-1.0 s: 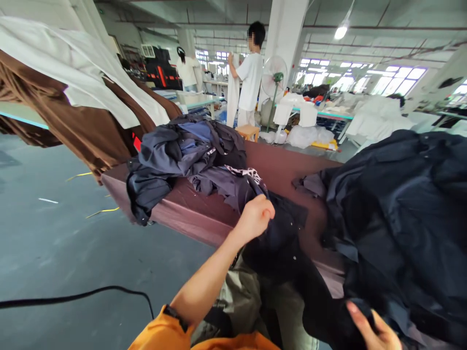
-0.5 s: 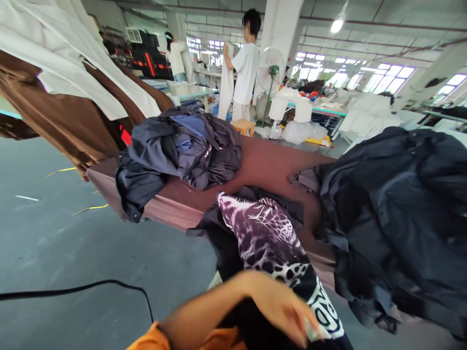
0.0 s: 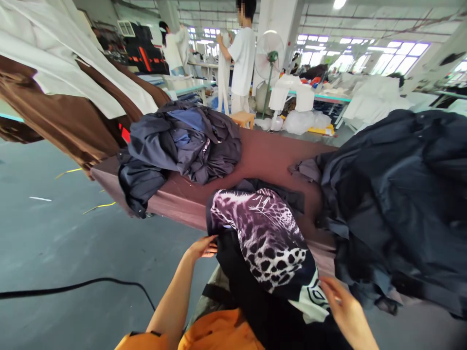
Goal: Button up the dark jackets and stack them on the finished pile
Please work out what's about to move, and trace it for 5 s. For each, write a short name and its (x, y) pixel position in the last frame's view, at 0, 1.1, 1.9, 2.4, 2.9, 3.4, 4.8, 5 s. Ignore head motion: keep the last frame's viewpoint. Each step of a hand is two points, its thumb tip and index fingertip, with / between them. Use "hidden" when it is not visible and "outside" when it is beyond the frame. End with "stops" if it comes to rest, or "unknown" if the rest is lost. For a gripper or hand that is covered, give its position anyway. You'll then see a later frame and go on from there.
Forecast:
dark jacket with leopard-print lining: (261, 258) (283, 208) (293, 210) (290, 212) (288, 214) (289, 211) (298, 218) (300, 220)
left hand: (218, 228)/(216, 235) (263, 215)/(264, 221) (251, 181)/(250, 170) (290, 155)/(287, 159) (276, 192)/(275, 191) (281, 248)/(289, 232) (266, 229)/(265, 231) (280, 238)/(281, 239)
right hand: (321, 289)/(318, 283) (359, 212)/(352, 212) (312, 257)/(307, 252) (310, 248)/(301, 246) (288, 239)/(287, 234) (292, 236)/(285, 238) (345, 273)/(325, 258) (309, 282)/(299, 276)

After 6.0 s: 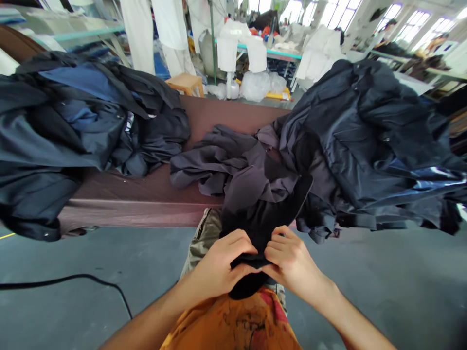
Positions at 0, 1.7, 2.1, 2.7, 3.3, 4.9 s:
dark jacket with leopard-print lining: (250, 193) (241, 191) (248, 183) (225, 177) (218, 181) (195, 175)
left hand: (258, 262)/(256, 262) (139, 185)/(131, 204) (201, 193)/(194, 160) (164, 166)/(167, 170) (195, 220)/(188, 209) outside
right hand: (260, 254)/(273, 268) (284, 224)/(280, 223) (300, 188)/(290, 188) (252, 216)/(252, 203) (233, 220)/(231, 214) (288, 162)/(288, 177)

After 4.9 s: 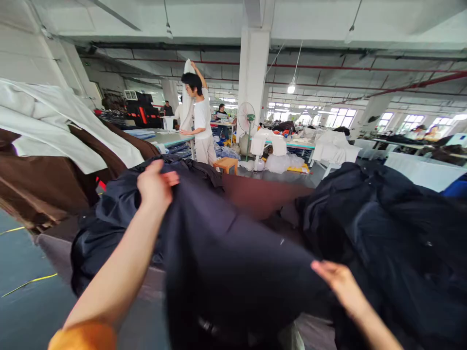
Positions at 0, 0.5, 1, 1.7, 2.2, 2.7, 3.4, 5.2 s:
dark jacket with leopard-print lining: (233, 267) (239, 156) (210, 234) (225, 241) (224, 243) (212, 240) (213, 239) (221, 243)
left hand: (192, 151)/(191, 153) (57, 39)/(78, 47) (196, 210)/(199, 207) (252, 255)/(248, 260) (209, 247)/(207, 250) (209, 205)/(209, 204) (190, 197)/(189, 194) (260, 249)/(250, 259)

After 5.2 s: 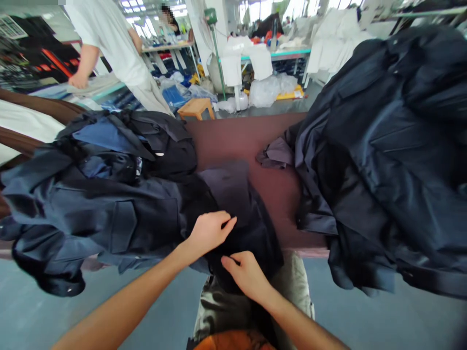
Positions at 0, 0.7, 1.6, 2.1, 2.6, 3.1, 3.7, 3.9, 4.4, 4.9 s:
left hand: (232, 209)/(222, 223) (238, 221)/(232, 227) (239, 231)/(242, 237) (242, 246)/(239, 238) (240, 243)/(237, 243) (240, 241)/(238, 242) (242, 237)/(237, 239) (241, 235)/(236, 239) (239, 228)/(234, 234) (241, 244)/(240, 243)
right hand: (222, 258)/(236, 274) (242, 229)/(239, 223) (245, 239)/(243, 250) (243, 238)/(244, 253) (244, 239)/(245, 250) (243, 238)/(245, 247) (242, 230)/(245, 243) (240, 229)/(245, 244) (240, 224)/(240, 233) (238, 252)/(239, 239)

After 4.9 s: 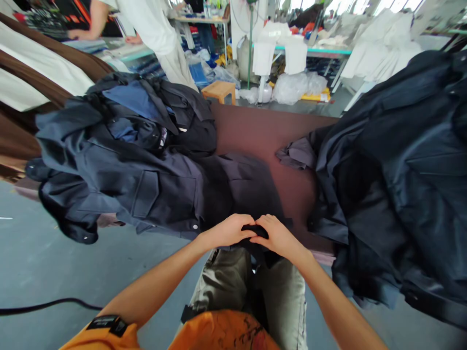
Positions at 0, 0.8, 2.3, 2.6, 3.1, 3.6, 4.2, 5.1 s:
left hand: (255, 233)/(254, 231) (251, 239)/(253, 234) (252, 234)/(251, 235) (257, 234)/(252, 234) (258, 222)/(247, 232) (251, 211)/(242, 224) (252, 215)/(242, 226) (252, 208)/(245, 221)
right hand: (250, 239)/(253, 227) (250, 234)/(256, 234) (252, 238)/(252, 237) (255, 235)/(255, 238) (251, 226)/(255, 233) (246, 220)/(248, 225) (247, 221)/(257, 228) (248, 214)/(254, 222)

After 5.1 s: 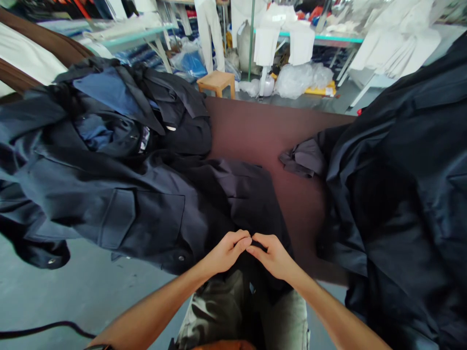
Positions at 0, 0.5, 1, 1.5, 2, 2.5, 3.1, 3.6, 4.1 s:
dark jacket with leopard-print lining: (177, 216) (179, 211) (180, 210) (175, 215) (171, 227) (142, 284) (190, 224) (188, 227) (184, 240)
left hand: (251, 238)/(242, 251) (253, 237)/(244, 247) (256, 237)/(242, 248) (249, 241)/(237, 257) (172, 238)/(192, 222) outside (237, 241)/(251, 241) (247, 257)/(257, 244) (236, 252)/(252, 245)
right hand: (246, 246)/(254, 254) (249, 242)/(259, 252) (251, 244)/(255, 251) (245, 254)/(249, 259) (319, 255)/(314, 250) (404, 290)/(388, 266) (298, 216)/(291, 202) (268, 209)/(266, 213) (260, 231)/(255, 223)

